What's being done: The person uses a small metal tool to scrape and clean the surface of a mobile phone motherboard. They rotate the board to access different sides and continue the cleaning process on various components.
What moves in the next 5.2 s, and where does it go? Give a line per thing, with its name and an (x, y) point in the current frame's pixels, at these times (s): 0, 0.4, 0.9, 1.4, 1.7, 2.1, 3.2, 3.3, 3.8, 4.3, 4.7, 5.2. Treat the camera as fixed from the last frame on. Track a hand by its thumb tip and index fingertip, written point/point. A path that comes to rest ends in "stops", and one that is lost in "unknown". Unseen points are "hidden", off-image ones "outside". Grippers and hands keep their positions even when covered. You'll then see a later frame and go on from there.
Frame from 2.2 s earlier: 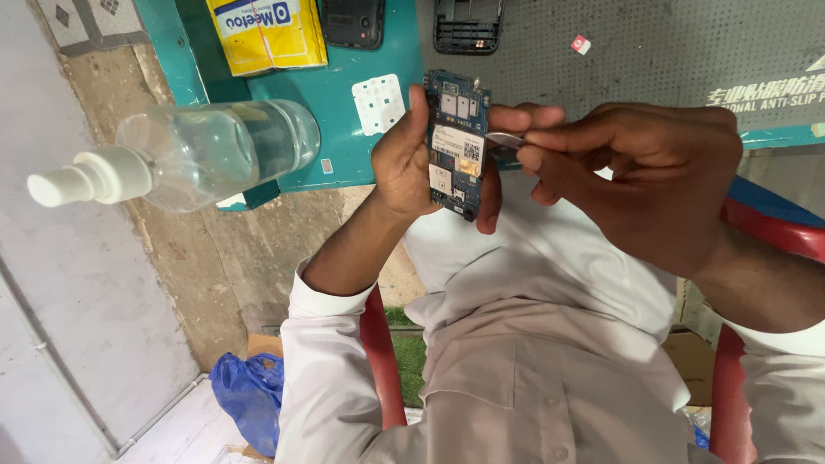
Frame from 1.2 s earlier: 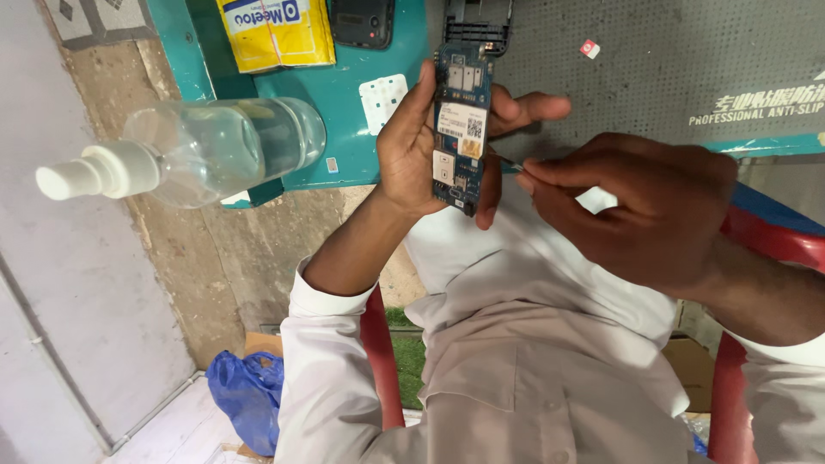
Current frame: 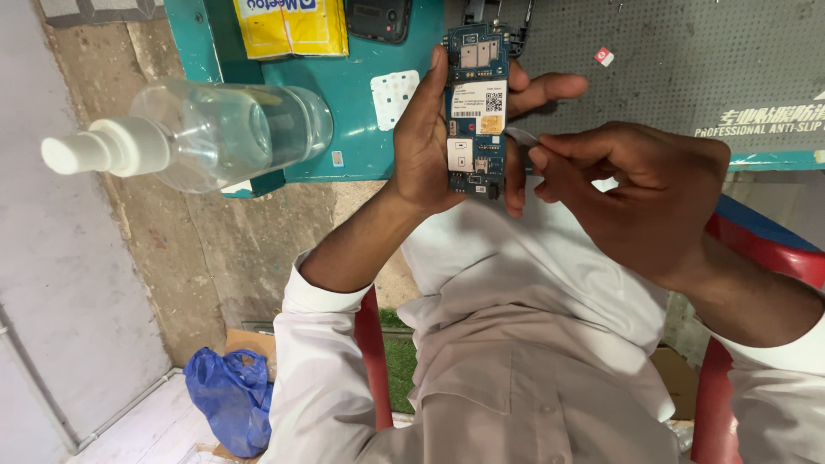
blue phone motherboard: (477, 111) (478, 109) (474, 106) (474, 103) (471, 103) (467, 103) (475, 103) (470, 101) (460, 96) (464, 95) (472, 97) (469, 103)
left hand: (427, 47)/(519, 86) (421, 54)/(520, 83) (418, 53)/(519, 78) (412, 53)/(510, 83) (410, 56)/(503, 79) (410, 53)/(503, 81) (423, 48)/(507, 98) (417, 48)/(501, 93) (408, 46)/(486, 88) (412, 46)/(491, 88) (420, 46)/(501, 90) (417, 51)/(501, 90)
right hand: (547, 156)/(552, 148) (553, 145)/(556, 143) (541, 147)/(546, 136) (545, 140)/(548, 131) (540, 141)/(545, 137) (540, 144)/(538, 135) (543, 137)/(539, 131) (544, 138)/(544, 127) (562, 136)/(574, 113) (546, 145)/(561, 120) (542, 151)/(554, 138) (538, 156)/(544, 145)

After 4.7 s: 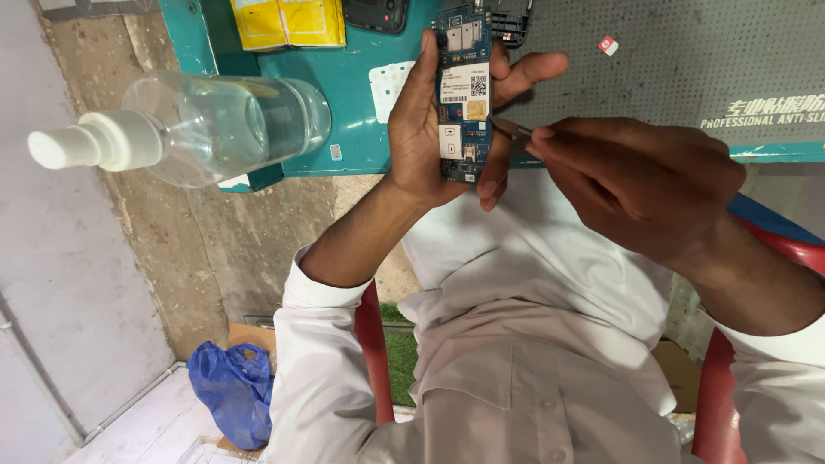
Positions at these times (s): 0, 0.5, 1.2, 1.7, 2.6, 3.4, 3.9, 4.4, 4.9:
blue phone motherboard: (464, 90) (461, 96) (457, 97) (460, 95) (464, 94) (462, 90) (464, 61) (472, 53) (486, 60)
small metal scraping blade: (512, 129) (510, 132) (518, 120) (516, 116) (514, 113) (522, 113) (537, 90) (577, 67) (563, 109)
left hand: (411, 38)/(494, 82) (408, 44)/(494, 82) (393, 50)/(489, 88) (399, 47)/(493, 87) (407, 36)/(499, 90) (399, 36)/(499, 71) (392, 23)/(514, 11) (422, 49)/(507, 5) (471, 83)/(514, 58)
right hand: (535, 145)/(546, 132) (530, 150)/(536, 138) (538, 130)/(543, 113) (547, 122)/(547, 115) (551, 117)/(545, 114) (567, 107)/(559, 111) (574, 92)/(562, 88) (606, 71)/(598, 73) (600, 85)/(606, 79)

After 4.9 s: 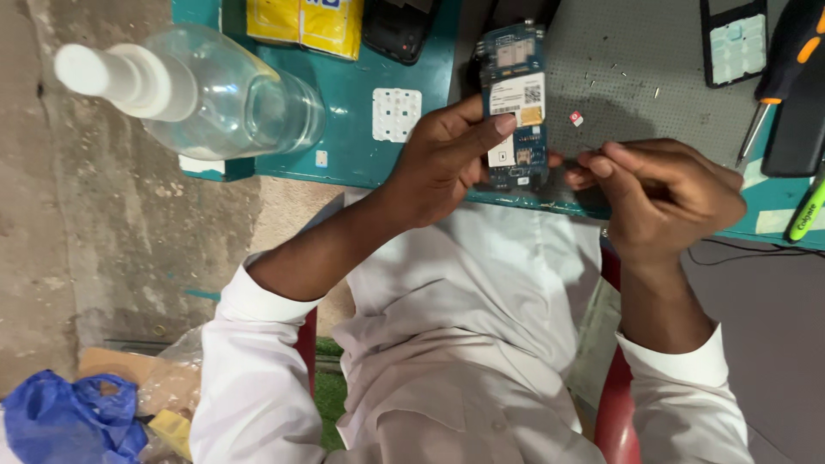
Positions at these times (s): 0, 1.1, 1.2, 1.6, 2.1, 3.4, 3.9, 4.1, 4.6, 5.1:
blue phone motherboard: (516, 106) (524, 120) (524, 122) (523, 122) (522, 122) (521, 130) (522, 121) stops
small metal scraping blade: (571, 161) (557, 152) (557, 152) (555, 151) (554, 149) (556, 156) (569, 165) (564, 139) (561, 140) (563, 147)
left hand: (503, 122)/(534, 110) (505, 115)/(533, 132) (508, 115)/(535, 133) (505, 118)/(536, 130) (504, 113)/(534, 130) (506, 120)/(535, 130) (505, 117)/(536, 126) (503, 115)/(535, 113) (508, 121)/(538, 115) (510, 121)/(537, 130)
right hand: (605, 148)/(611, 145) (575, 158)/(577, 165) (578, 153)/(576, 159) (578, 155)/(574, 159) (575, 157)/(569, 158) (587, 151)/(575, 159) (582, 159)/(589, 155) (588, 142)/(595, 140) (587, 135)/(590, 133) (591, 139)/(594, 139)

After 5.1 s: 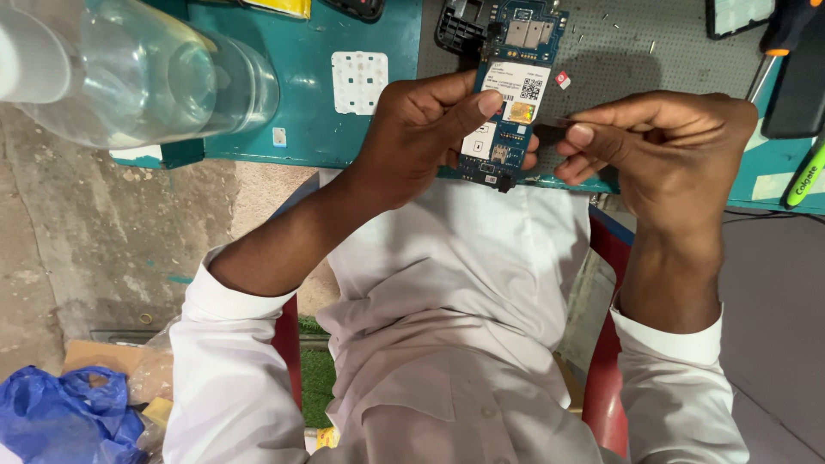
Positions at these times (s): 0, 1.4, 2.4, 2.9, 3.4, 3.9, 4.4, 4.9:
blue phone motherboard: (512, 95) (511, 93) (510, 91) (510, 92) (505, 91) (506, 92) (492, 113) (490, 103)
small metal scraping blade: (553, 125) (554, 153) (545, 136) (544, 138) (541, 140) (542, 142) (545, 155) (538, 143)
left hand: (492, 97)/(524, 106) (484, 89)/(521, 98) (479, 88)/(517, 103) (476, 93)/(518, 98) (471, 99)/(509, 82) (474, 98)/(512, 86) (478, 106)/(498, 103) (470, 97)/(504, 99)
right hand: (584, 115)/(587, 115) (589, 133)/(601, 126) (562, 149)/(572, 147) (559, 148)/(565, 153) (555, 153)/(562, 155) (556, 153)/(558, 155) (578, 168)/(579, 157) (571, 170)/(572, 153)

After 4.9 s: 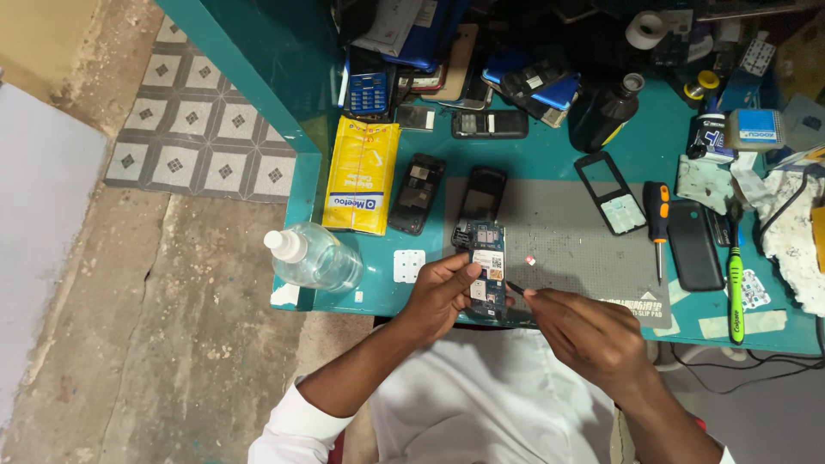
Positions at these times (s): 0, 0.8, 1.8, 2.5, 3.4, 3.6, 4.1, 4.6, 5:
blue phone motherboard: (487, 268) (501, 266) (496, 271) (494, 274) (483, 284) (483, 284) (482, 287) (481, 291) (489, 290)
small metal scraping blade: (516, 287) (538, 276) (531, 273) (523, 291) (513, 298) (514, 296) (512, 297) (511, 295) (554, 273)
left hand: (474, 265)/(497, 266) (487, 262)/(511, 258) (481, 271)/(497, 261) (483, 278)/(499, 272) (477, 287)/(492, 279) (475, 286)/(490, 278) (473, 289)/(489, 280) (475, 294)/(487, 284) (484, 293)/(501, 281)
right hand: (541, 304)/(535, 292) (558, 268)/(564, 261) (540, 286)/(552, 276) (540, 301)/(541, 292) (531, 309)/(532, 300) (528, 308)/(530, 298) (526, 308)/(528, 296) (525, 308)/(524, 297) (567, 277)/(571, 257)

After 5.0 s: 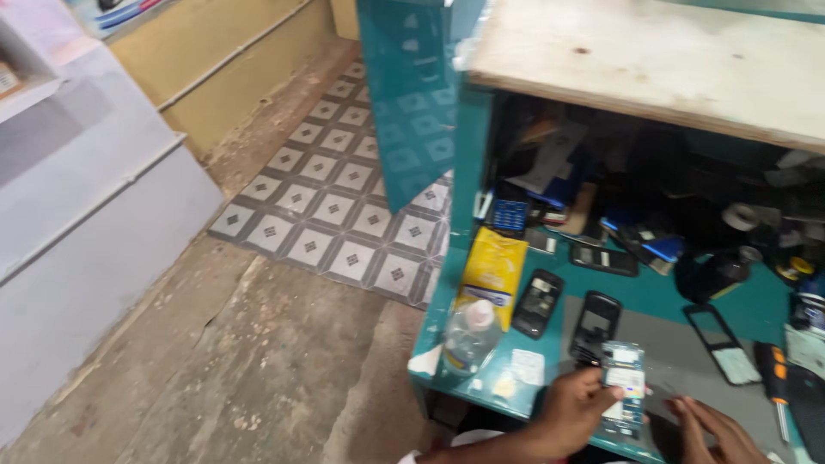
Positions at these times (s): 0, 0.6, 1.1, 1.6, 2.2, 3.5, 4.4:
blue phone motherboard: (624, 389) (644, 389) (647, 384) (647, 383) (642, 383) (634, 385) (628, 387)
small metal scraping blade: (663, 394) (689, 383) (707, 382) (714, 379) (707, 380) (687, 386) (680, 397)
left hand: (623, 390)/(634, 383) (640, 391)/(643, 390) (643, 390)/(646, 388) (642, 387)/(648, 390) (641, 387)/(646, 388) (629, 388)/(636, 389) (626, 388)/(631, 384)
right hand: (678, 400)/(680, 382) (673, 356)/(684, 353) (709, 377)/(714, 380) (715, 384)/(718, 380) (709, 399)/(707, 375) (693, 411)/(698, 392) (696, 404)/(700, 396)

